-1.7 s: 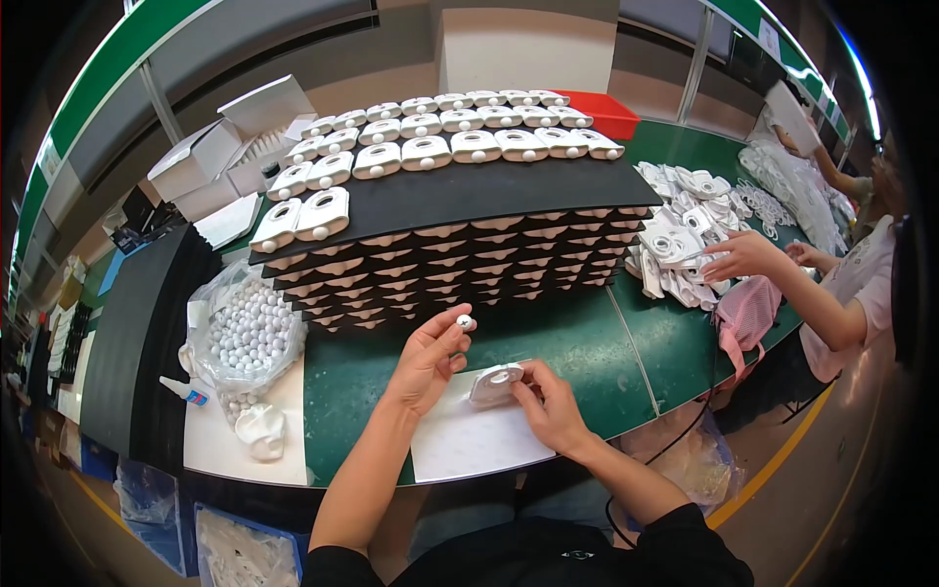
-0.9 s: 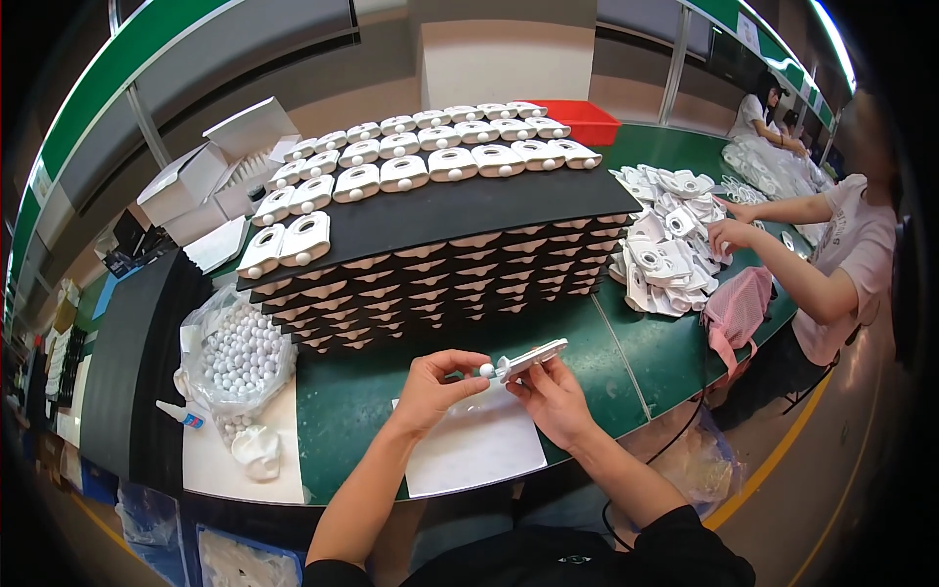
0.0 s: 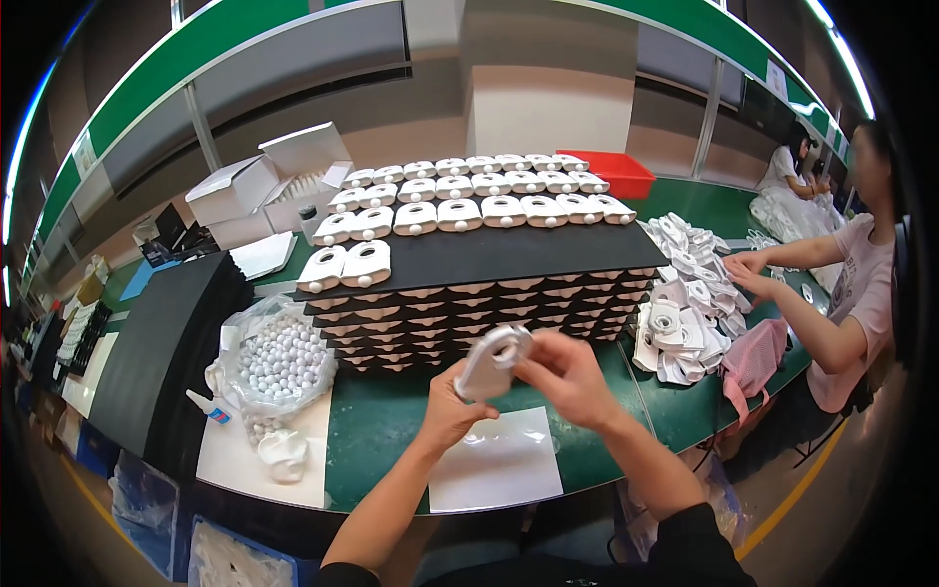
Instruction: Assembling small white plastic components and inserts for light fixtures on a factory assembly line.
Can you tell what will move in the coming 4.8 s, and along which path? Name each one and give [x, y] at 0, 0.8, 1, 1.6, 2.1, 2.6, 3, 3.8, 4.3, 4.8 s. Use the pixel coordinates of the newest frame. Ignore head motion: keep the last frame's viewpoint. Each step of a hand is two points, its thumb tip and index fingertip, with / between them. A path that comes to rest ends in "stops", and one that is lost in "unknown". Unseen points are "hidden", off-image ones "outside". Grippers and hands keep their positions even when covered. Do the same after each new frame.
white plastic housing with round hole: [491, 362] [421, 257] stops
white plastic housing with round hole: hidden hidden hidden [662, 371] [633, 369] [619, 395] [613, 398] [601, 388] [603, 396] [512, 428]
small white plastic ball: [465, 395] [416, 275] stops
handful of small white balls: hidden hidden hidden hidden hidden hidden hidden [236, 338] [460, 378] [459, 382]
left hand: [508, 412]/[499, 374] [482, 373]/[498, 362] [472, 377]/[493, 364] [476, 373]/[491, 366] [297, 334]/[313, 331] [301, 345]/[289, 334] [290, 334]/[281, 335] [228, 335]/[239, 323] [469, 352]/[484, 340] [463, 348]/[477, 353]
right hand: [521, 362]/[514, 347] [451, 245]/[458, 236] [596, 303]/[604, 283] [675, 337]/[696, 319] [635, 391]/[640, 385] [633, 408]/[643, 387] [626, 401]/[632, 390] [615, 397]/[621, 382] [610, 406]/[612, 394] [529, 431]/[528, 422]

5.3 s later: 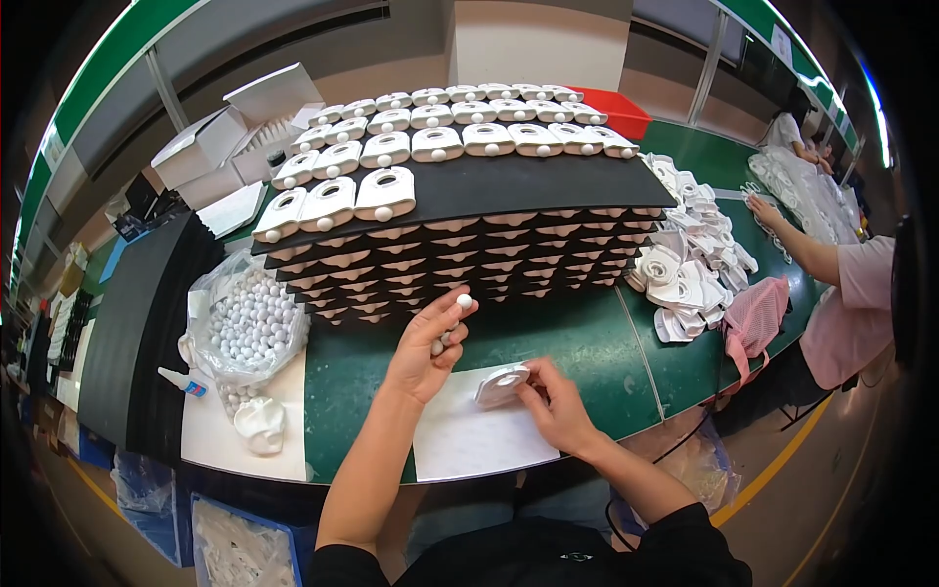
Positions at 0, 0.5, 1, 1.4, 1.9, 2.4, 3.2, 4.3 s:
white plastic housing with round hole: [502, 386] [540, 360] [557, 338] [554, 338] [543, 333] [469, 186] [446, 186] [446, 186]
small white plastic ball: [464, 301] [489, 318] [513, 344] [516, 351] [515, 362] [478, 225] [447, 205] [447, 205]
handful of small white balls: [439, 342] [460, 361] [478, 351] [478, 351] [474, 353] [461, 334] [455, 343] [457, 350]
left hand: [456, 307]/[466, 292] [485, 325]/[488, 315] [515, 357]/[513, 338] [518, 366]/[511, 349] [518, 375]/[499, 362] [461, 302]/[474, 316] [453, 303]/[465, 311] [467, 309]/[478, 310]
right hand: [521, 388]/[520, 377] [541, 367]/[536, 353] [563, 347]/[554, 334] [562, 347]/[552, 335] [554, 346]/[552, 337] [491, 173]/[491, 156] [679, 216]/[677, 201] [614, 380]/[618, 366]

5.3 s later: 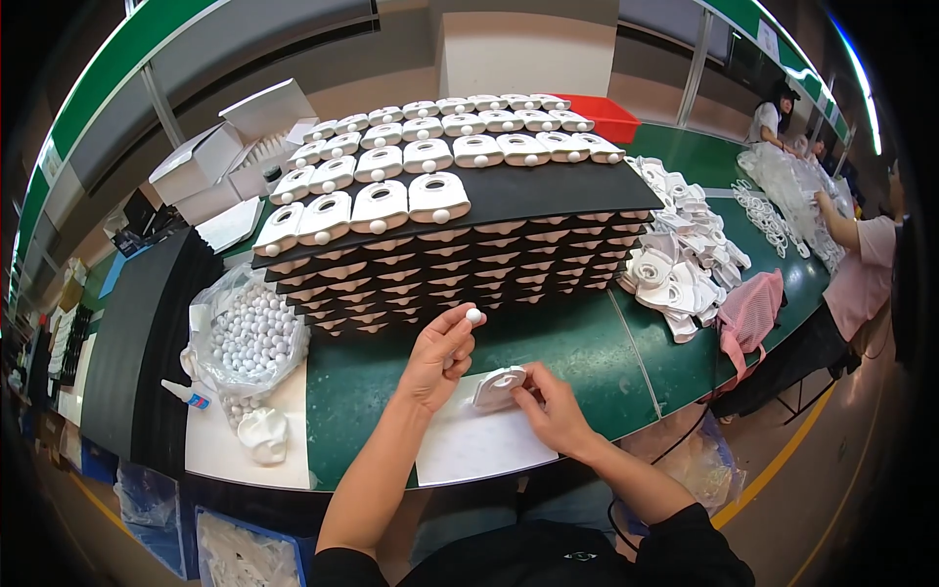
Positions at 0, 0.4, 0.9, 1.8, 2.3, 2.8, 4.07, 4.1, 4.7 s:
white plastic housing with round hole: [499, 387] [498, 391] [559, 345] [563, 333] [554, 338] [526, 326] [495, 191] stops
small white plastic ball: [472, 314] [477, 316] [493, 336] [509, 347] [515, 355] [487, 359] [504, 208] stops
handful of small white balls: [448, 362] [449, 365] [458, 361] [474, 355] [478, 357] [469, 355] hidden hidden hidden
left hand: [468, 324]/[472, 307] [472, 326]/[478, 307] [489, 338]/[493, 332] [507, 358]/[507, 340] [516, 366]/[514, 350] [519, 371]/[503, 339] [452, 311]/[471, 324] [451, 312]/[471, 324] [468, 324]/[470, 312]
right hand: [517, 394]/[515, 383] [516, 394]/[512, 381] [559, 353]/[552, 346] [561, 344]/[561, 335] [552, 346]/[549, 336] [540, 340]/[536, 315] [673, 260]/[669, 249] [672, 270]/[664, 256] [672, 292]/[658, 254]

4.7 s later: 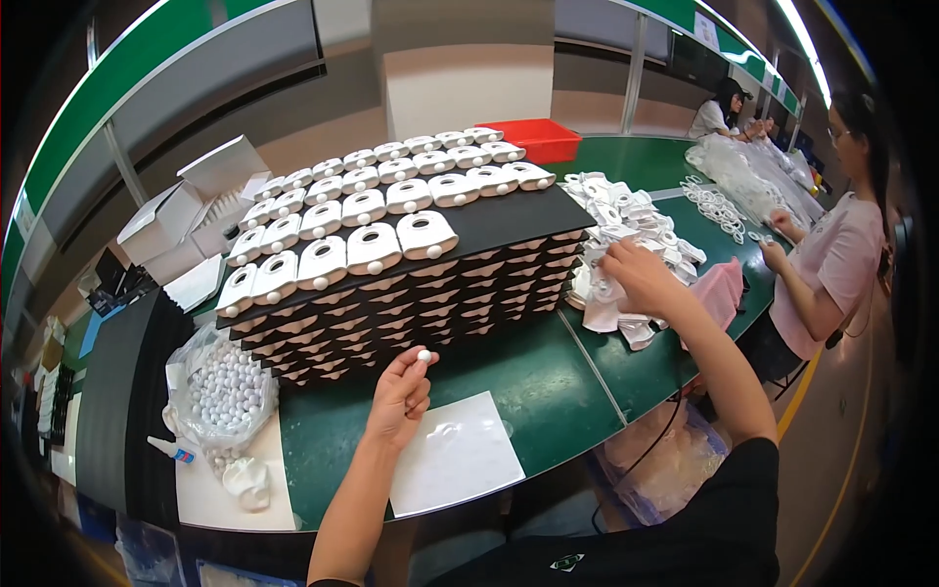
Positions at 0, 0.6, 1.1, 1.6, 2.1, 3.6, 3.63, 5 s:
white plastic housing with round hole: [606, 279] [465, 408] [457, 418] [451, 429] [508, 368] [494, 235] [492, 221] [474, 222]
white plastic housing with round hole: hidden [589, 323] [589, 323] [589, 323] [589, 323] [589, 323] [589, 323] [575, 342]
small white plastic ball: [424, 355] [425, 352] [428, 353] [427, 355] [457, 372] [504, 279] [504, 263] [487, 237]
left hand: [419, 362]/[421, 351] [420, 360]/[424, 352] [420, 360]/[426, 348] [422, 362]/[428, 350] [455, 377]/[462, 365] [429, 372]/[437, 357] [421, 365]/[432, 356] [406, 354]/[420, 355]
right hand: [622, 301]/[602, 268] [482, 415]/[478, 407] [473, 421]/[470, 413] [471, 428]/[465, 419] [511, 377]/[499, 368] [518, 240]/[512, 212] [520, 220]/[515, 193] [575, 365]/[584, 353]

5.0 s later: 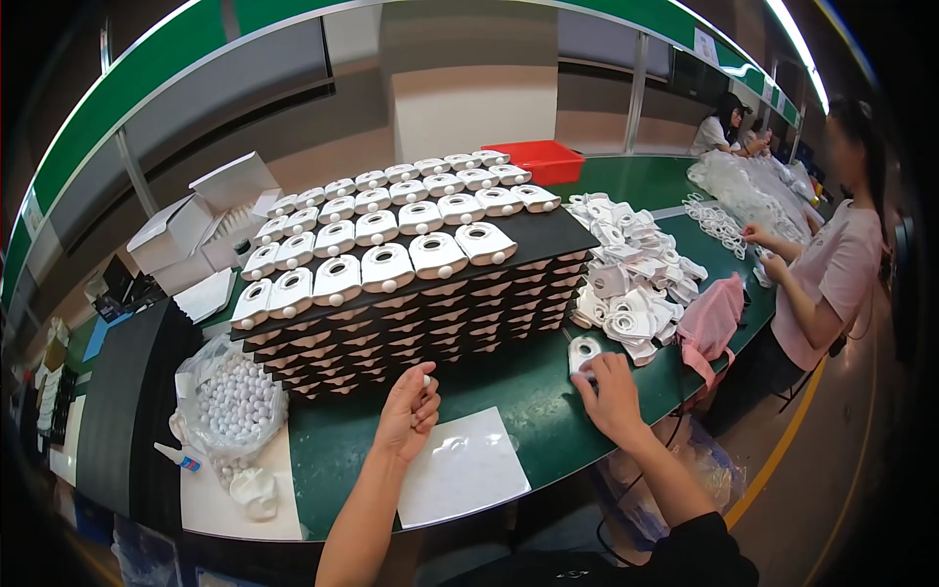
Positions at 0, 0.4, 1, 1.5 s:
white plastic housing with round hole: [584, 358] [577, 401] [468, 426] [468, 431]
left hand: [418, 369]/[433, 370] [434, 377]/[436, 377] stops
right hand: [583, 381]/[592, 369] [585, 406]/[588, 380] [488, 428]/[483, 420] [489, 431]/[487, 423]

